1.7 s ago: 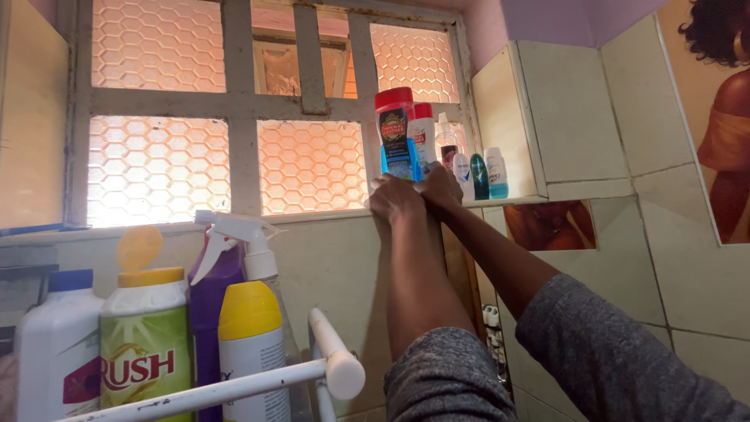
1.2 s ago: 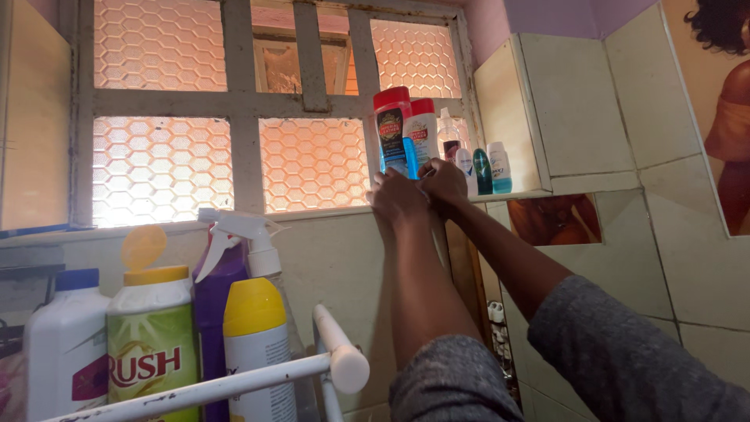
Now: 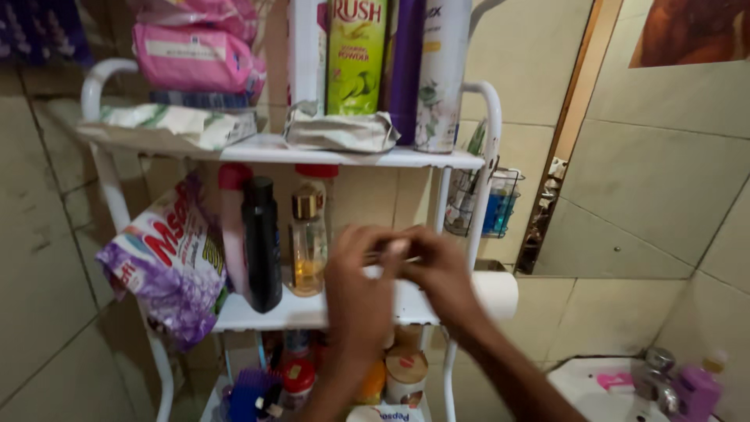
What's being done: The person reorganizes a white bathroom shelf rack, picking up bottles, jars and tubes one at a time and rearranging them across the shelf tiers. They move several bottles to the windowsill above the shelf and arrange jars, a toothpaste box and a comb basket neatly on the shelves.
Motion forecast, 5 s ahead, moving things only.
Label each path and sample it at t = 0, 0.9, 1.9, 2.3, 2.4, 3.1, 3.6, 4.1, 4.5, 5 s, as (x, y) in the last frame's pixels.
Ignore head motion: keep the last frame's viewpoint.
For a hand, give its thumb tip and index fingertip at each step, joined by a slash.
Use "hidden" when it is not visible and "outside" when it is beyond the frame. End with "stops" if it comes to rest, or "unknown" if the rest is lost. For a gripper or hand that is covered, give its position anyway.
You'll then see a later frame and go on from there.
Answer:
clear perfume bottle with gold cap: (307, 243) (317, 243) (691, 61) outside outside outside outside outside stops
left hand: (395, 245)/(393, 237) (327, 282)/(304, 269) (689, 147)/(620, 118) outside outside outside outside outside outside (600, 93)/(585, 69)
right hand: (392, 258)/(390, 244) (330, 279)/(332, 262) (670, 149)/(652, 124) outside outside outside outside outside outside (562, 111)/(555, 102)

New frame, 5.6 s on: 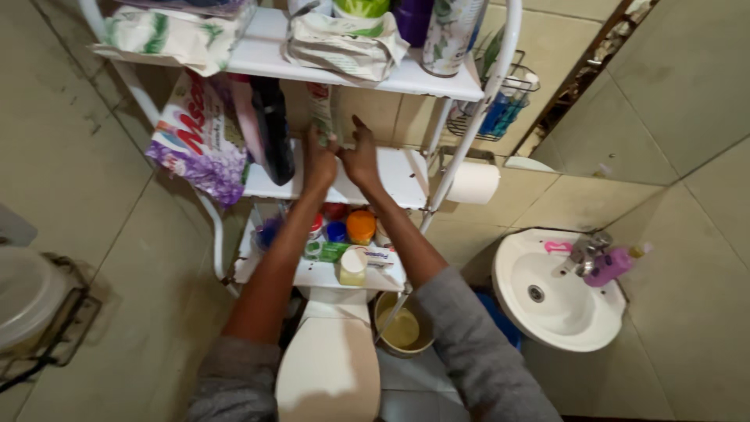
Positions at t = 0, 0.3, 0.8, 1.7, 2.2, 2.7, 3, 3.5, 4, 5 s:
white and green body wash bottle with red cap: (321, 111) (322, 109) (349, 151) outside hidden hidden hidden hidden outside outside
left hand: (339, 122)/(315, 102) (324, 105)/(306, 92) (340, 195)/(329, 173) (584, 112)/(574, 59) outside outside outside outside outside (441, 226)/(438, 203)
right hand: (331, 140)/(352, 99) (317, 122)/(333, 91) (355, 193)/(356, 171) (605, 134)/(627, 84) outside outside outside outside outside (439, 204)/(446, 193)

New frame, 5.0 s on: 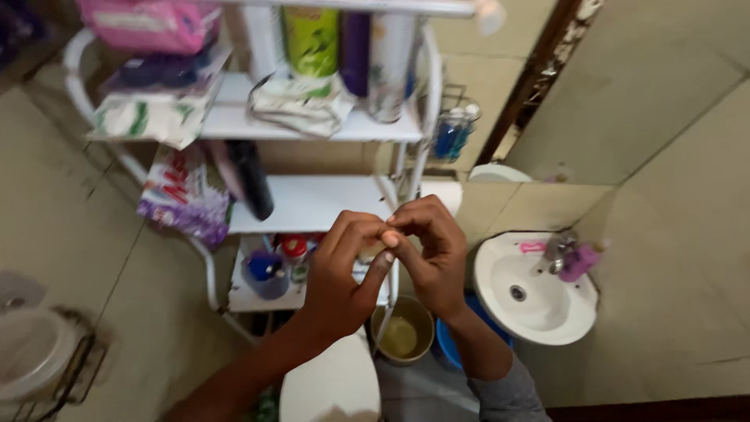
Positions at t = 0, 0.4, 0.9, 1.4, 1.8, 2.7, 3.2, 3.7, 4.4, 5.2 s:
black lotion bottle: (250, 178) (250, 178) (255, 170) (282, 173) (313, 200) outside outside outside outside outside
left hand: (389, 252)/(384, 234) (295, 225)/(282, 219) (276, 214)/(251, 189) (288, 220)/(268, 198) (320, 244)/(296, 211) outside outside outside outside outside
right hand: (388, 234)/(393, 224) (295, 218)/(295, 214) (274, 202)/(268, 169) (280, 198)/(285, 178) (320, 233)/(320, 206) outside outside outside outside outside

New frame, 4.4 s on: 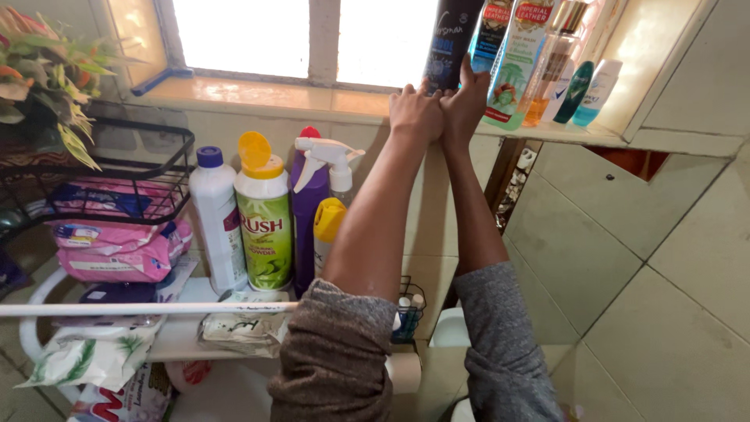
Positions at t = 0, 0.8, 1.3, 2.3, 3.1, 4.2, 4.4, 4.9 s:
pink marshmallow body wash bottle: (191, 374) (191, 374) (189, 366) (186, 352) (214, 375) (439, 299) (468, 163) (475, 42)
left hand: (438, 107)/(442, 89) (437, 114)/(437, 81) (443, 240)/(451, 223) (211, 388)/(181, 364) (220, 421)/(193, 400) (454, 411)/(390, 322) (476, 200)/(408, 166) (454, 72)/(447, 76)
right hand: (446, 87)/(472, 43) (441, 89)/(445, 84) (459, 224)/(465, 224) (213, 365)/(219, 334) (233, 390)/(228, 355) (490, 362)/(470, 280) (505, 175)/(486, 174) (465, 67)/(502, 50)

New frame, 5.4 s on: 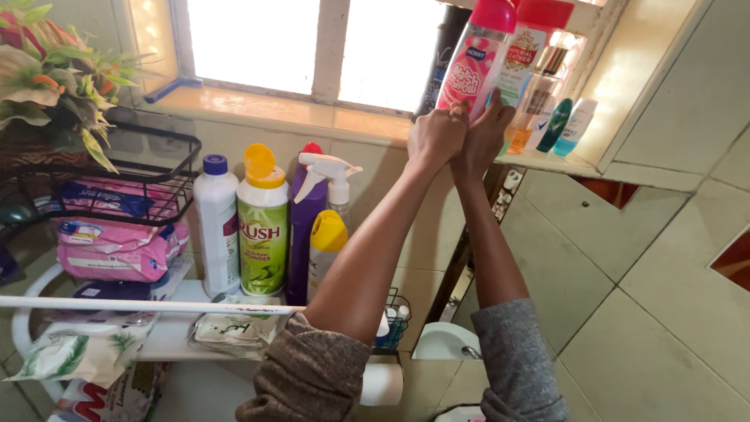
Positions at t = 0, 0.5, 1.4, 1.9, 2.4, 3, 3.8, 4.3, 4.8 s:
pink marshmallow body wash bottle: (472, 68) (471, 67) (448, 109) stops
purple and white Msafi detergent bag: (100, 394) (100, 394) (100, 394) (100, 394) (100, 394) (131, 370) outside outside (282, 419)
left hand: (459, 101)/(454, 123) (462, 103)/(457, 121) (454, 200)/(455, 179) outside outside (159, 417)/(108, 416) outside outside outside
right hand: (460, 105)/(497, 92) (455, 112)/(485, 102) (448, 190)/(457, 187) outside outside/(171, 409) (183, 351)/(168, 338) outside/(196, 390) outside (415, 402)/(432, 344)

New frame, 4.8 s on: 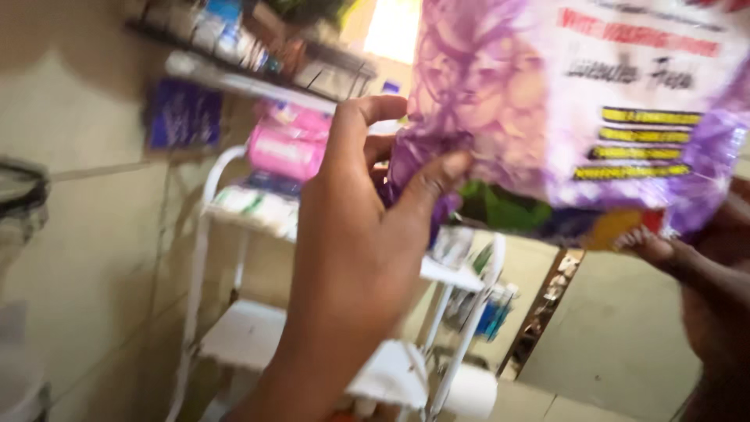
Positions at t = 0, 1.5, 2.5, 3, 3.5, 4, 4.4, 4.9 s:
purple and white Msafi detergent bag: (574, 111) (533, 59) (541, 58) (551, 49) hidden hidden hidden hidden
left hand: (465, 157)/(414, 121) (529, 85)/(513, 82) (539, 81)/(535, 74) (570, 215)/(574, 186) outside/(416, 402) outside outside outside
right hand: (629, 237)/(637, 192) (523, 112)/(548, 95) (533, 133)/(555, 108) (590, 219)/(602, 201) (450, 411)/(449, 392) outside outside outside

